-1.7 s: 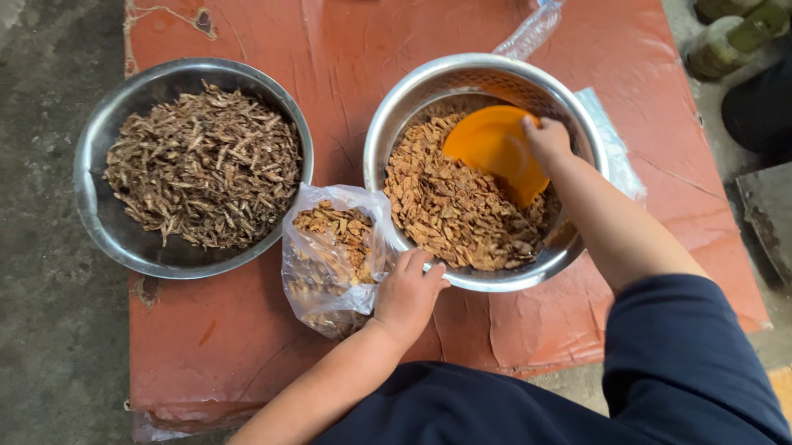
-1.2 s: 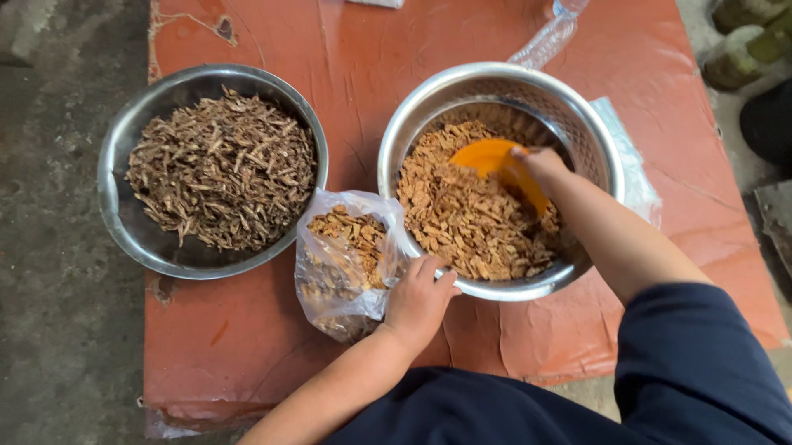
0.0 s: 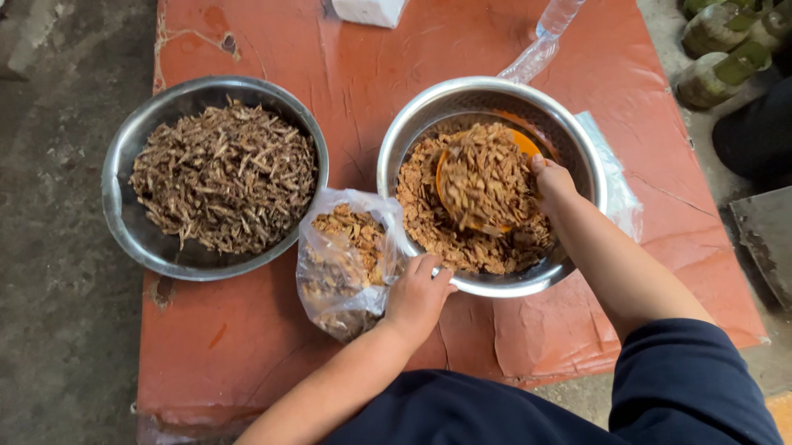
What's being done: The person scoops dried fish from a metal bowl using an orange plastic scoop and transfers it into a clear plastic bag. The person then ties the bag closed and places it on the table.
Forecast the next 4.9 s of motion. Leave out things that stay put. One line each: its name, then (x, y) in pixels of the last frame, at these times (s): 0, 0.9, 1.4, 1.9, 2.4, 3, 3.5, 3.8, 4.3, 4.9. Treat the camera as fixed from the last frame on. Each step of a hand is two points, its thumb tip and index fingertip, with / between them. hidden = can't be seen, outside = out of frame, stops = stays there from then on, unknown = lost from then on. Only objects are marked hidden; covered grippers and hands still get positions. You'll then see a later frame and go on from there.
orange plastic scoop plate: (490, 180) (498, 190) (500, 203) (516, 210) (467, 218) (448, 228) (445, 228) (448, 228) (441, 228) (424, 232)
clear plastic bag of dried food: (349, 262) (350, 272) (356, 261) (371, 269) (365, 283) (372, 267) (368, 269) (373, 277) (370, 273) (365, 271)
left hand: (453, 290)/(448, 276) (395, 359)/(408, 336) (404, 301)/(401, 267) (412, 277)/(419, 261) (379, 223)/(364, 191) (393, 155)/(390, 167) (390, 166)/(381, 158) (368, 240)/(347, 212) (334, 241)/(348, 206) (357, 178)/(334, 146)
right hand: (535, 151)/(529, 156) (550, 189)/(533, 184) (558, 200)/(539, 194) (576, 214)/(559, 204) (525, 221)/(510, 209) (505, 229)/(493, 221) (499, 227)/(487, 218) (502, 228)/(489, 218) (494, 229)/(483, 221) (476, 226)/(464, 221)

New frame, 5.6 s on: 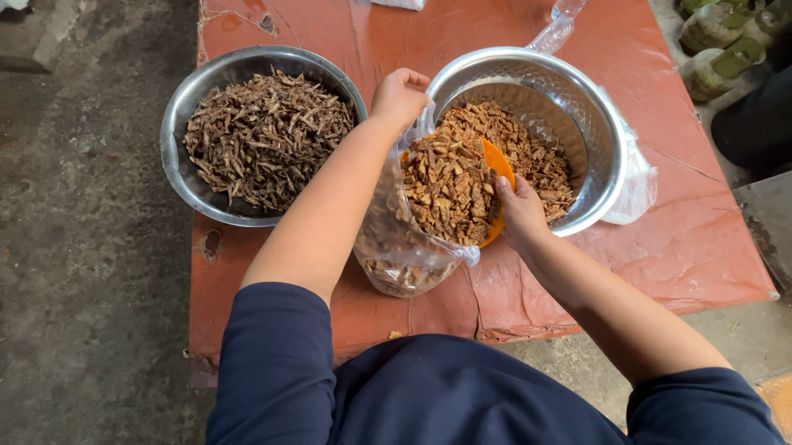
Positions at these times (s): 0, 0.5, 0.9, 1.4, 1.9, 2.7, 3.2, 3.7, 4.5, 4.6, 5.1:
orange plastic scoop plate: (458, 192) (451, 189) (456, 193) (448, 208) (438, 191) (457, 174) (461, 167) (576, 95) (534, 175) (538, 157) (524, 160)
clear plastic bag of dried food: (406, 225) (401, 218) (398, 209) (398, 214) (398, 209) (412, 206) (409, 207) (412, 206) stops
left hand: (428, 101)/(428, 85) (464, 239)/(450, 210) (457, 255)/(465, 249) (445, 257)/(455, 255) (439, 258)/(451, 247) (441, 253)/(448, 242) (448, 253)/(454, 242) (430, 241)/(429, 238) (541, 304)/(559, 260) (545, 300)/(560, 255) (512, 246)/(509, 242)
right hand: (502, 176)/(493, 173) (495, 171)/(484, 166) (497, 174)/(488, 166) (478, 179)/(469, 174) (476, 159)/(476, 151) (484, 156)/(481, 133) (496, 168)/(481, 128) (614, 96)/(616, 77) (556, 181)/(518, 182) (571, 150)/(542, 145) (530, 175)/(504, 172)

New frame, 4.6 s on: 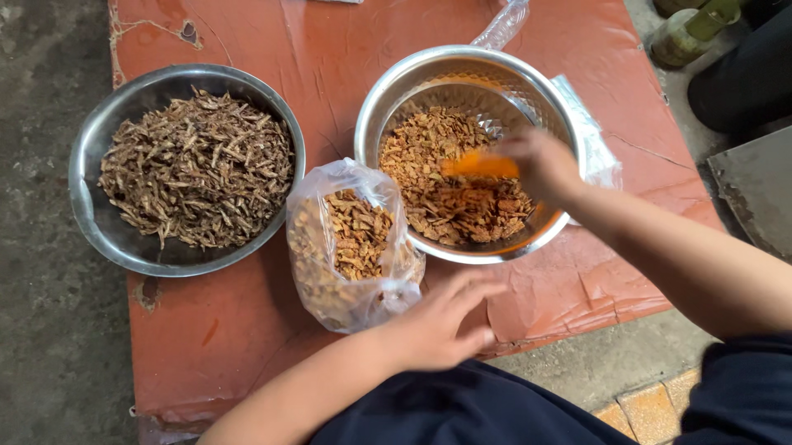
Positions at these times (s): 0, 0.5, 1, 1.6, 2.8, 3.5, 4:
orange plastic scoop plate: (485, 167) (472, 169) (518, 105) (504, 117) (466, 161) (463, 160) (475, 134)
left hand: (486, 340)/(501, 289) (461, 267)/(458, 263) (462, 265)/(460, 262) (464, 266)/(461, 261) (463, 261)/(463, 257) stops
right hand: (519, 157)/(488, 154) (480, 184)/(452, 183) (550, 94)/(538, 76) (530, 98)/(534, 78) (480, 146)/(485, 133) (483, 146)/(485, 143) (512, 127)/(506, 124)

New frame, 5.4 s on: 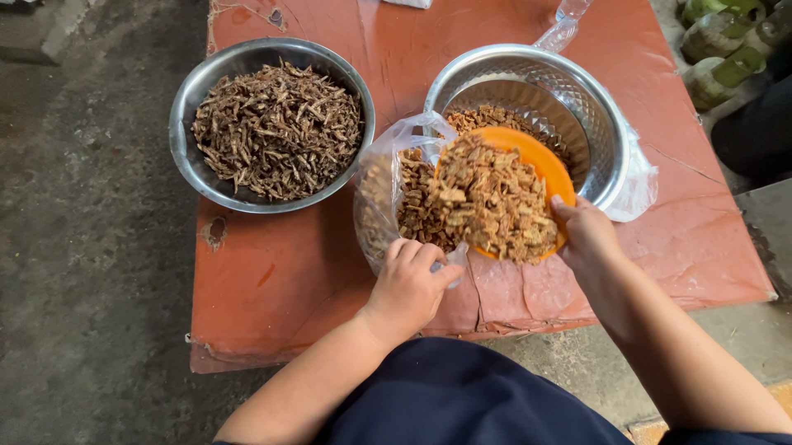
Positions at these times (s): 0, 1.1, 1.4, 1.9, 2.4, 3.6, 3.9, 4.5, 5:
orange plastic scoop plate: (510, 193) (488, 185) (483, 181) (475, 178) (470, 174) (469, 177) (466, 179) (466, 188) (470, 187)
left hand: (444, 280)/(458, 272) (400, 188)/(404, 181) (369, 181)/(374, 156) (428, 112)/(412, 117) (444, 98)/(437, 106) (428, 275)/(448, 263) (434, 270)/(462, 266) (422, 263)/(448, 259) (414, 241)/(433, 226)
right hand: (559, 196)/(547, 190) (530, 191)/(528, 180) (523, 189)/(520, 177) (512, 187)/(512, 174) (502, 183)/(507, 172) (501, 187)/(506, 176) (495, 192)/(502, 181) (490, 211)/(488, 188) (494, 207)/(494, 185)

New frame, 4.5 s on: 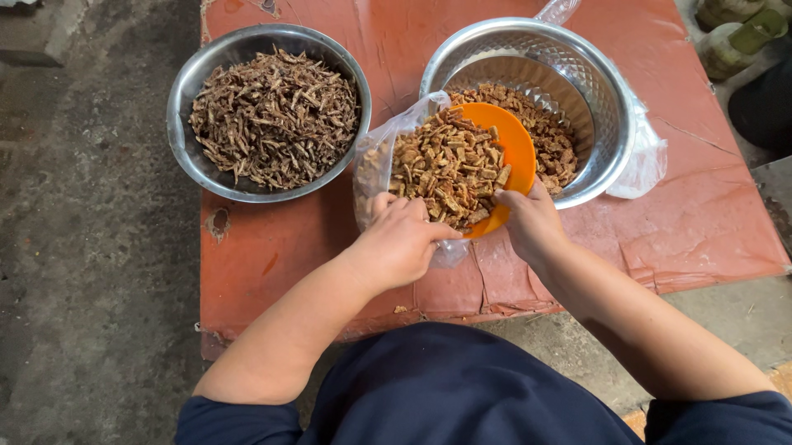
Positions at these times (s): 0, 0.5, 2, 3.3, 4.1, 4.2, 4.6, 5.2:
orange plastic scoop plate: (474, 169) (478, 169) (468, 150) (462, 133) (561, 109) (547, 135) (538, 147) (538, 147)
clear plastic bag of dried food: (411, 184) (411, 187) (413, 187) (411, 191) (417, 188) (416, 179) (430, 169) (430, 175)
left hand: (430, 245)/(457, 241) (421, 223)/(440, 207) (433, 74)/(425, 73) (412, 75)/(414, 60) (424, 116)/(415, 103) (458, 215)/(441, 178) (430, 207)/(433, 199) (441, 198)/(439, 192)
right hand: (498, 192)/(497, 169) (502, 188)/(502, 165) (492, 172)/(499, 133) (499, 168)/(497, 110) (575, 133)/(596, 99) (562, 146)/(574, 135) (519, 212)/(516, 204) (480, 248)/(480, 243)

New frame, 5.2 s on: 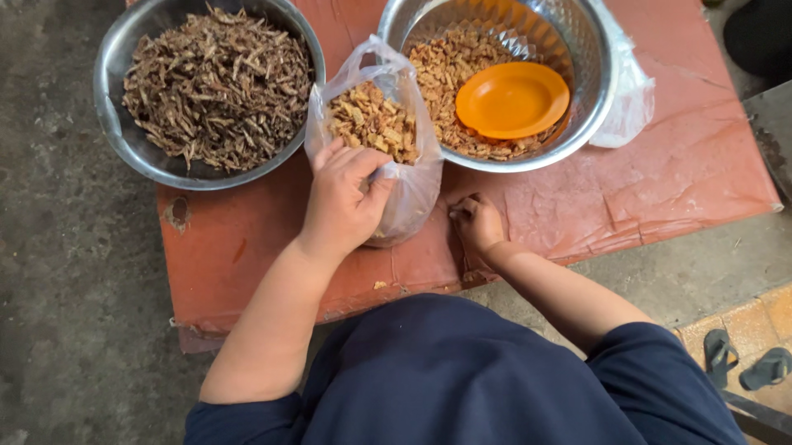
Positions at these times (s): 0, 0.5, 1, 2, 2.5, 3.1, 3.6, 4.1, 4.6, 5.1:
clear plastic bag of dried food: (375, 147) (370, 141) (365, 142) (377, 178) (347, 185) (360, 207) (372, 203) (379, 193) stops
left hand: (390, 172)/(388, 166) (368, 210)/(365, 190) (318, 180)/(313, 156) (324, 75)/(319, 90) (268, 129)/(275, 140) (303, 133)/(315, 142) (291, 153)/(298, 164) (299, 186)/(278, 165) (387, 191)/(382, 196) (383, 192)/(399, 175)
right hand: (455, 211)/(455, 205) (436, 213)/(439, 206) (442, 161)/(453, 163) (468, 208)/(466, 187) (417, 231)/(408, 214) (440, 230)/(441, 187) (488, 170)/(492, 157) (505, 151)/(526, 150) (426, 217)/(441, 175) (446, 197)/(461, 187)

